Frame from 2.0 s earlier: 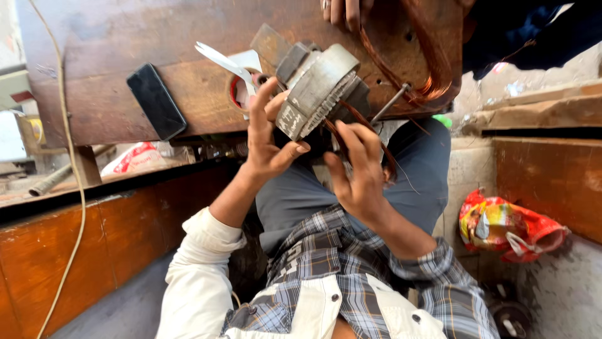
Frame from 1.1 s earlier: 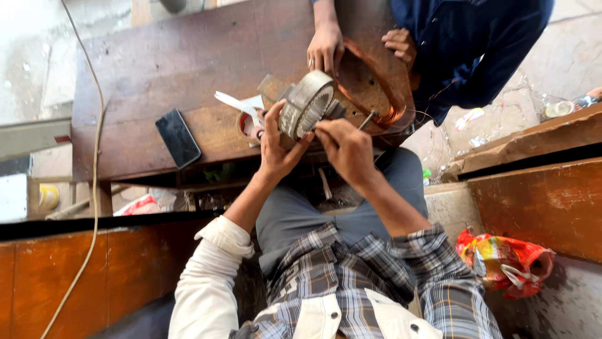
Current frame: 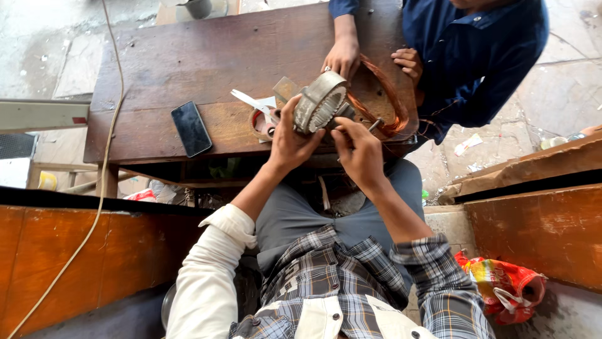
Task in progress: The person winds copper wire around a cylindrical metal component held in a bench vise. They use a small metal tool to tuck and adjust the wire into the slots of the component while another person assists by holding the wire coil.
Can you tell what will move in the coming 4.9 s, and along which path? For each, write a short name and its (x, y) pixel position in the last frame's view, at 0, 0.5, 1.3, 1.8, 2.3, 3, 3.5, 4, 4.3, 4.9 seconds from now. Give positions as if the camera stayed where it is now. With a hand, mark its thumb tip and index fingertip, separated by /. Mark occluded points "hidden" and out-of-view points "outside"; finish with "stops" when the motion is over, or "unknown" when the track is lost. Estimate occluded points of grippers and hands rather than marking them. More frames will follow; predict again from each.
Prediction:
small copper wire coil: (340, 124) (346, 150) (354, 153) (357, 153) (360, 158) (357, 157) (349, 159) (355, 131) (373, 121) (356, 121)
left hand: (323, 130)/(298, 94) (313, 149)/(291, 128) (302, 148)/(305, 153) (276, 142)/(283, 145) (316, 146)/(323, 139) (338, 157)/(345, 154) (337, 140)/(346, 150) (328, 175)/(335, 172) (255, 91)/(252, 83) (328, 104)/(331, 94)
right hand: (335, 133)/(338, 119) (359, 190)/(356, 167) (360, 192)/(362, 170) (346, 191)/(355, 174) (349, 189)/(356, 176) (345, 187)/(347, 184) (336, 210)/(333, 198) (340, 144)/(336, 105) (350, 134)/(351, 126) (341, 130)/(358, 117)

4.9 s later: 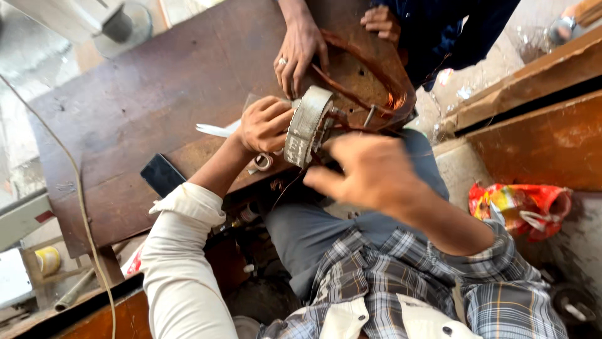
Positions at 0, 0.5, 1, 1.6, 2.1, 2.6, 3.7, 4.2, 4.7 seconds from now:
small copper wire coil: (331, 141) (326, 155) (327, 156) (327, 157) (328, 159) stops
left hand: (294, 131)/(294, 121) (288, 118)/(292, 110) (302, 137)/(304, 117) (304, 141)/(313, 116) (287, 124)/(300, 110) (308, 135)/(311, 114) (311, 135)/(302, 104) (309, 131)/(305, 105) (308, 134)/(316, 113)
right hand: (318, 165)/(333, 143) (340, 135)/(336, 122) (337, 131)/(336, 122) (337, 133)/(338, 122) (333, 132)/(336, 120) (337, 130)/(336, 118) stops

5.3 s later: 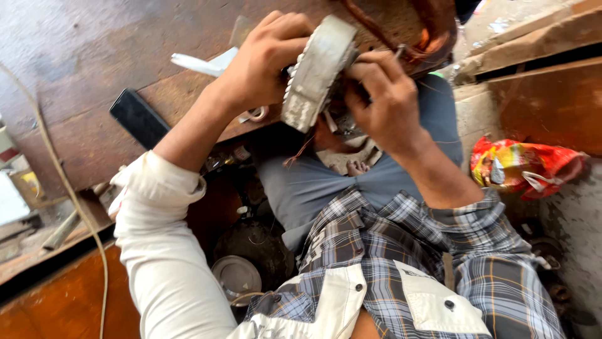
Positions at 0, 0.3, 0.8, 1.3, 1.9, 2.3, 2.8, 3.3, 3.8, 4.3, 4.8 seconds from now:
small copper wire coil: (334, 127) (340, 124) (334, 123) (336, 118) (328, 119) (331, 118) (324, 119) (326, 106) (347, 87) (351, 97) (333, 93)
left hand: (308, 85)/(323, 53) (293, 65)/(308, 47) (295, 64)/(302, 49) (287, 49)/(299, 42) (308, 58)/(298, 43) (305, 58)/(294, 49) (289, 53)/(281, 52) (272, 68)/(260, 47) (274, 89)/(274, 81) (307, 102)/(304, 85) (300, 101)/(300, 79)
right hand: (348, 85)/(350, 71) (346, 82)/(349, 67) (343, 76)/(349, 66) (341, 75)/(348, 64) (339, 76)/(341, 67) (340, 79)/(343, 65) (317, 112)/(333, 89) (339, 91)/(359, 70) (377, 107)/(359, 75) (339, 130)/(329, 109) (324, 105)/(325, 102)

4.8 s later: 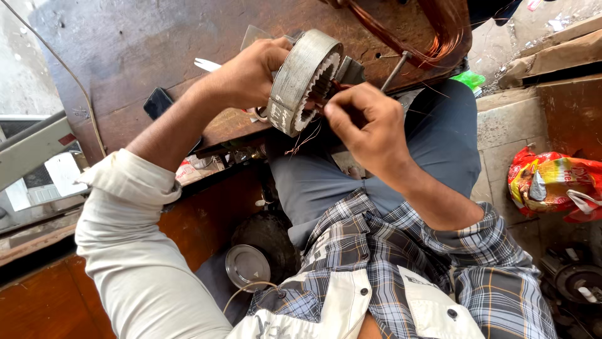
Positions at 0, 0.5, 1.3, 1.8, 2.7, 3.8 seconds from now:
small copper wire coil: (339, 99) (352, 100) (353, 91) (353, 82) (356, 84) (348, 98)
left hand: (306, 105)/(309, 84) (288, 88)/(300, 76) (281, 84)/(281, 79) (278, 84)/(279, 78) (286, 94)/(286, 85) (301, 70)/(307, 52)
right hand: (328, 111)/(330, 108) (325, 118)/(329, 113) (327, 113)/(330, 104) (325, 104)/(332, 100) (328, 113)/(327, 92) (341, 140)/(344, 127)

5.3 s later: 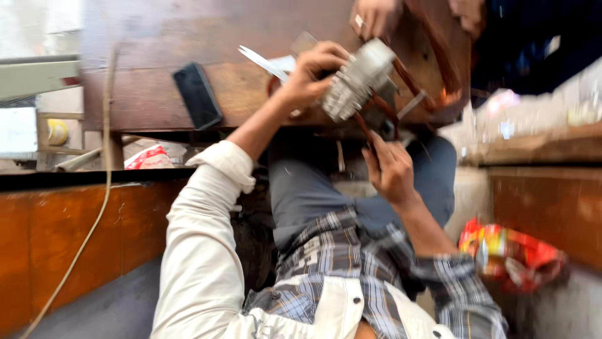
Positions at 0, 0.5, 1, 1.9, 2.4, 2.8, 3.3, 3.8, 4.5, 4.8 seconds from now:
pink-handled scissors: (280, 74) (280, 74) (290, 60) (318, 122) (332, 130) (330, 137) (314, 143) (311, 141) (303, 72) (303, 72)
small white insulation paper piece: hidden hidden hidden hidden hidden (291, 64) (293, 112) (288, 114) (304, 156) (340, 174)
left hand: (342, 79)/(350, 66) (261, 117)/(257, 111) (297, 86)/(281, 74) (291, 71)/(286, 63) (289, 66)/(287, 61) (286, 65)/(287, 53) (282, 116)/(284, 107) (278, 119)/(280, 109) (299, 160)/(302, 148) (320, 176)/(332, 168)
right hand: (365, 149)/(372, 131) (292, 118)/(285, 104) (292, 86)/(293, 62) (325, 150)/(329, 132) (339, 157)/(342, 142) (325, 168)/(324, 142) (297, 185)/(301, 134) (292, 176)/(293, 129) (306, 162)/(306, 151) (342, 176)/(346, 168)

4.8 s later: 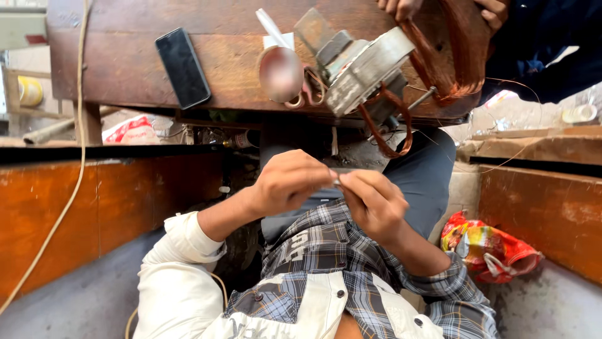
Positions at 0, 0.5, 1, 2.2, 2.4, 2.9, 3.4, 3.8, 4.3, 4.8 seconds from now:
small copper wire coil: (388, 125) (387, 120) (401, 126) stops
pink-handled scissors: (291, 57) (291, 57) (291, 57) (291, 57) (291, 57) (291, 57) (300, 61) (301, 117) (292, 125) (294, 50)
small white insulation paper piece: (338, 179) (373, 177) hidden hidden hidden hidden hidden hidden hidden hidden
small white insulation paper piece: hidden hidden hidden hidden hidden hidden (275, 78) (275, 80) (284, 90) (297, 125)
left hand: (318, 181)/(331, 173) (334, 137)/(317, 71) (388, 203)/(386, 190) (276, 92)/(272, 86) (279, 84)/(279, 77) (283, 62)/(286, 58) (270, 74)/(271, 64) (268, 85)/(270, 76) (277, 93)/(280, 83) (291, 128)/(295, 119)
right hand: (340, 182)/(345, 174) (381, 124)/(387, 118) (465, 164)/(467, 159) (391, 174)/(392, 168) (344, 180)/(342, 173) (304, 167)/(301, 159) (303, 94)/(315, 59) (298, 139)/(300, 101) (277, 158)/(284, 100) (294, 141)/(298, 122)

